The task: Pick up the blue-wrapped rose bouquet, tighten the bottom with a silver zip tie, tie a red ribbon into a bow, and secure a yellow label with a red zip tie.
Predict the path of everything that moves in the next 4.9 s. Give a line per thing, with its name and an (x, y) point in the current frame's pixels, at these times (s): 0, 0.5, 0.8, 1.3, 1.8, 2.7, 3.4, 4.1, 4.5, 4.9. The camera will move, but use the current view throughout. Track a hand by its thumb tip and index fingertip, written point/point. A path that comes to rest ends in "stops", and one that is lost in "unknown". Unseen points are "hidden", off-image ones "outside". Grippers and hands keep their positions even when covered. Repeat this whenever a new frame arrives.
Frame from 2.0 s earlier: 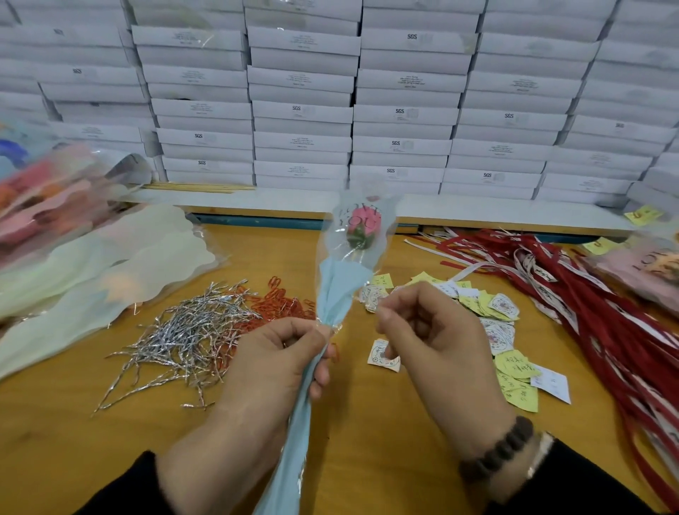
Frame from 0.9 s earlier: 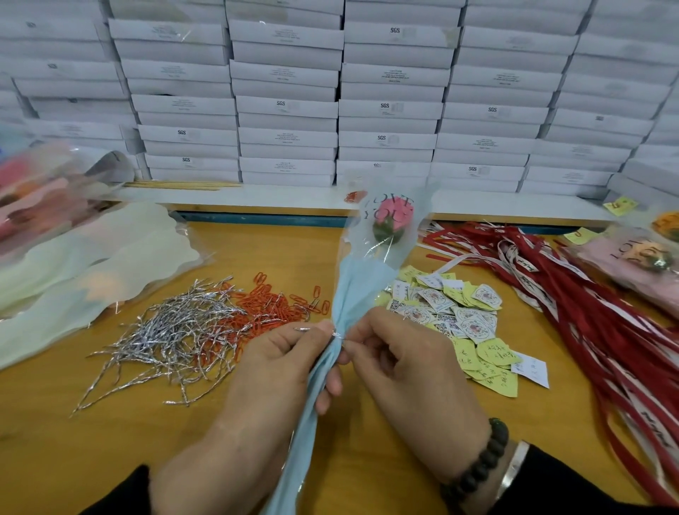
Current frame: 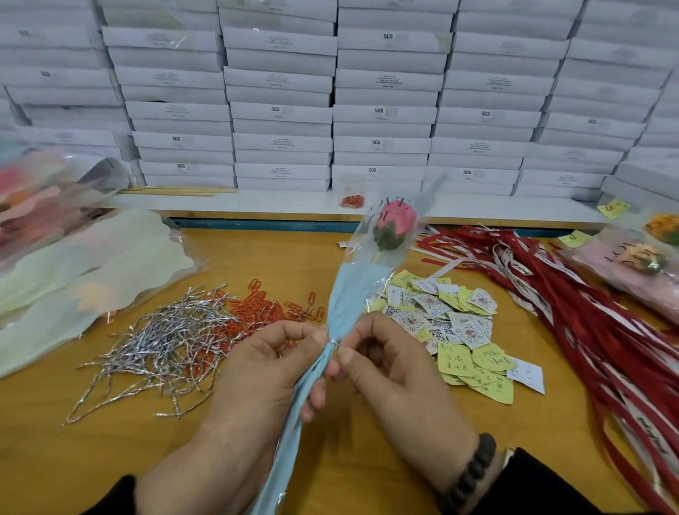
blue-wrapped pink rose bouquet: (336, 333) (336, 335) (336, 336) (334, 336) (350, 339) (330, 334) (343, 339) (328, 336) (318, 337) (331, 336)
silver twist tie: (333, 341) (333, 343) (333, 344) (331, 344) (349, 356) (329, 343) (346, 349) hidden hidden hidden
left hand: (330, 333)/(331, 341) (333, 335)/(352, 331) (330, 330)/(326, 301) (330, 329)/(339, 345) (346, 345)/(343, 350) (334, 336)/(338, 365) (345, 345)/(342, 344) (331, 338)/(333, 342) (320, 330)/(324, 337) (332, 335)/(337, 331)
right hand: (335, 347)/(340, 353) (334, 351)/(341, 356) (333, 354)/(345, 355) (331, 354)/(338, 357) (338, 364)/(345, 363) (353, 320)/(347, 344) (332, 350)/(341, 367) (325, 361)/(320, 349) (307, 360)/(309, 350) (320, 353)/(311, 353)

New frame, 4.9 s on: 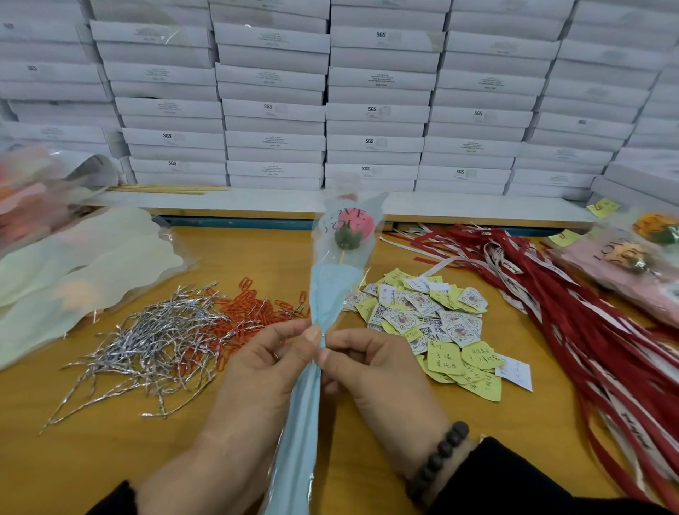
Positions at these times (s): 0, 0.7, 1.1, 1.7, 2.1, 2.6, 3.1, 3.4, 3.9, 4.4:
blue-wrapped pink rose bouquet: (319, 334) (307, 330) (310, 332) (309, 332) (309, 330) (306, 330) (305, 327) (309, 329) (326, 339) (329, 347)
red ribbon: hidden hidden hidden hidden hidden (561, 236) (411, 347) (344, 345) (319, 331) (303, 337)
left hand: (320, 333)/(326, 329) (306, 339)/(310, 326) (310, 340)/(311, 328) (311, 337)/(313, 328) (311, 337)/(313, 328) (310, 337)/(312, 326) (312, 327)/(316, 321) (316, 328)/(313, 327) (300, 309)/(326, 358) (295, 317)/(300, 318)
right hand: (308, 351)/(299, 352) (466, 276)/(464, 276) (578, 311)/(593, 315) (594, 288)/(602, 297) (549, 294)/(547, 306) (576, 228)/(563, 239) (360, 305)/(353, 304) (318, 320)/(310, 339) (314, 328)/(320, 343) (315, 343)/(316, 333)

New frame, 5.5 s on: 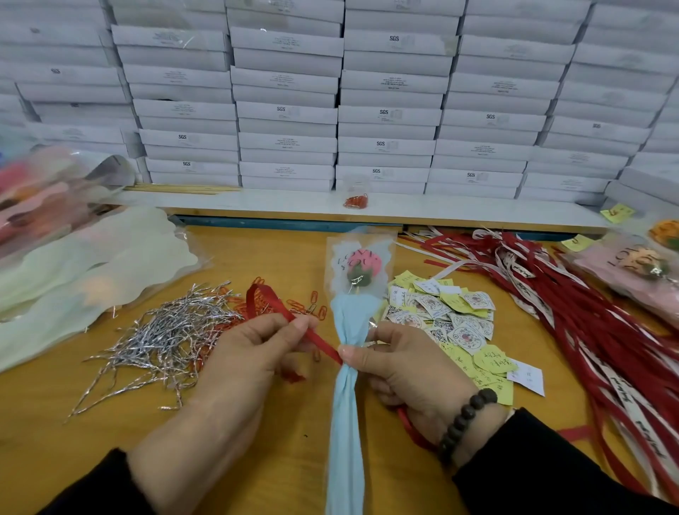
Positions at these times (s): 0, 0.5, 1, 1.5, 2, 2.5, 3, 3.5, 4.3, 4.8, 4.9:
blue-wrapped pink rose bouquet: (350, 355) (342, 367) (369, 377) stops
red ribbon: (318, 342) (326, 362) (344, 368) (367, 386) (366, 383) (376, 385) (376, 386) (345, 373) (341, 376) (344, 362) (343, 359)
left hand: (309, 322)/(325, 329) (330, 340)/(338, 359) (347, 356)/(355, 379) (348, 356)/(354, 379) (349, 357)/(355, 381) (359, 360)/(366, 370) (356, 330)/(372, 336) (348, 320)/(358, 283) (355, 320)/(361, 323) (355, 313)/(355, 331) (353, 313)/(353, 328)
right hand: (329, 350)/(342, 347) (341, 357)/(336, 372) (364, 370)/(371, 354) (441, 333)/(460, 348) (426, 290)/(419, 295) (368, 290)/(364, 274) (369, 304)/(369, 292) (348, 290)/(345, 309) (350, 303)/(363, 311) (365, 331)/(347, 317) (361, 326)/(351, 327)

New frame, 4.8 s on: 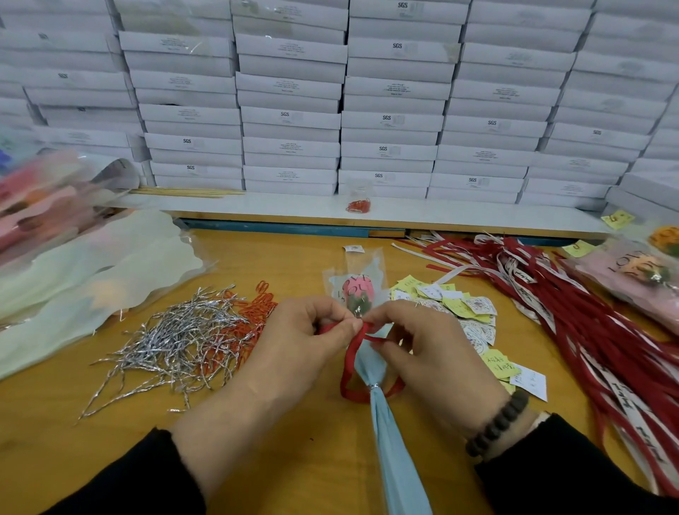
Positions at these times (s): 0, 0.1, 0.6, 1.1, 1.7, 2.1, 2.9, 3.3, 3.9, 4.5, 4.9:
blue-wrapped pink rose bouquet: (375, 381) (375, 381) (375, 381) (375, 381) (375, 381) (375, 381) (375, 381) (375, 381) (375, 381) (371, 369) (356, 349)
red ribbon: (349, 366) (349, 364) (358, 374) (360, 372) (376, 364) (371, 380) (373, 380) (375, 382) (371, 381) (369, 370) (354, 349)
left hand: (360, 319)/(361, 336) (358, 318)/(358, 334) (352, 315)/(354, 331) (346, 316)/(349, 335) (350, 341)/(345, 358) (322, 354)/(321, 356) (343, 378)/(328, 385) (321, 369)/(302, 387) (348, 382)/(350, 370) (370, 347)/(364, 367) (318, 326)/(321, 339)
right hand: (370, 336)/(352, 323) (366, 332)/(356, 332) (356, 363)/(383, 348) (400, 323)/(395, 293) (427, 366)/(431, 369) (424, 379)/(410, 354) (403, 381)/(417, 386) (424, 386)/(439, 394) (386, 392)/(386, 390) (380, 358)/(382, 367) (371, 359)/(376, 369)

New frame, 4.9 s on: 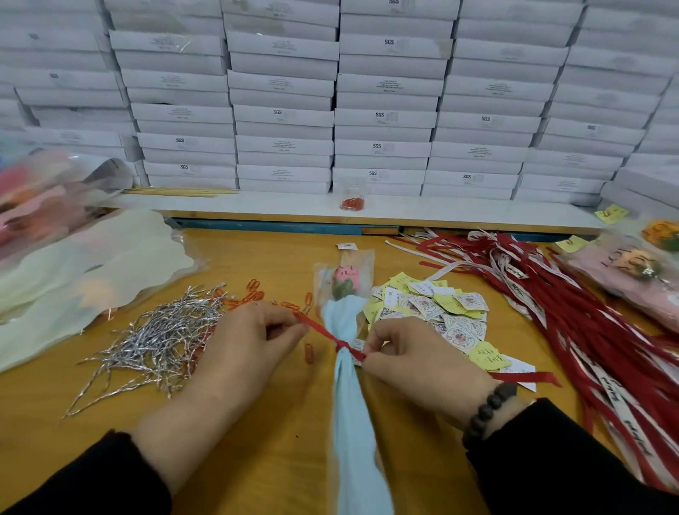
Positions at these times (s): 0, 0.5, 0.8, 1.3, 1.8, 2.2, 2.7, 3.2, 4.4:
blue-wrapped pink rose bouquet: (343, 345) (326, 363) (332, 358) (325, 361) (330, 373) (326, 372) (328, 375) (333, 360) (323, 366)
red ribbon: (342, 345) (325, 361) (331, 356) (326, 350) (326, 355) (325, 356) (335, 365) (336, 353) (325, 367)
left hand: (305, 323)/(308, 336) (331, 331)/(342, 322) (328, 312)/(344, 350) (339, 332)/(328, 366) (347, 358)/(336, 376) (343, 363)/(339, 368) (330, 367)/(326, 374) (308, 346)/(305, 353) (293, 330)/(286, 341)
right hand: (359, 355)/(363, 365) (342, 379)/(340, 383) (340, 377)/(342, 387) (346, 350)/(319, 340) (334, 352)/(314, 330) (332, 360)/(309, 334) (335, 362)/(336, 364) (351, 349)/(354, 352) (350, 342)/(352, 349)

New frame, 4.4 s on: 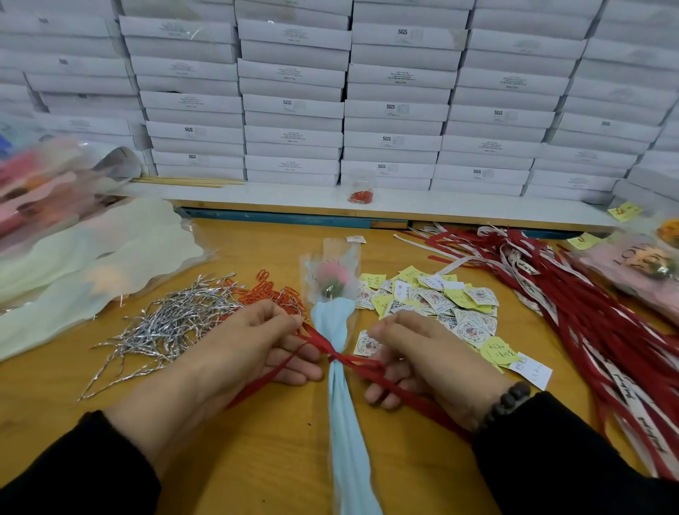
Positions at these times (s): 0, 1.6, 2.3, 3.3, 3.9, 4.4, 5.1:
blue-wrapped pink rose bouquet: (335, 356) (204, 462) (229, 451) (242, 458) (247, 454) stops
red ribbon: (336, 357) (117, 475) hidden hidden hidden hidden hidden
yellow label: hidden hidden hidden (373, 339) (406, 305) (336, 276) (312, 303)
left hand: (305, 320)/(298, 330) (292, 294)/(276, 333) (309, 309)/(308, 319) (301, 318)/(310, 314) (314, 316)/(324, 317) (319, 311)/(326, 308) (301, 277)/(320, 309)
right hand: (362, 333)/(364, 340) (332, 332)/(338, 298) (337, 336)/(342, 295) (363, 350)/(364, 332) (399, 273)/(397, 284) (345, 266)/(335, 268) (320, 295)/(324, 296)

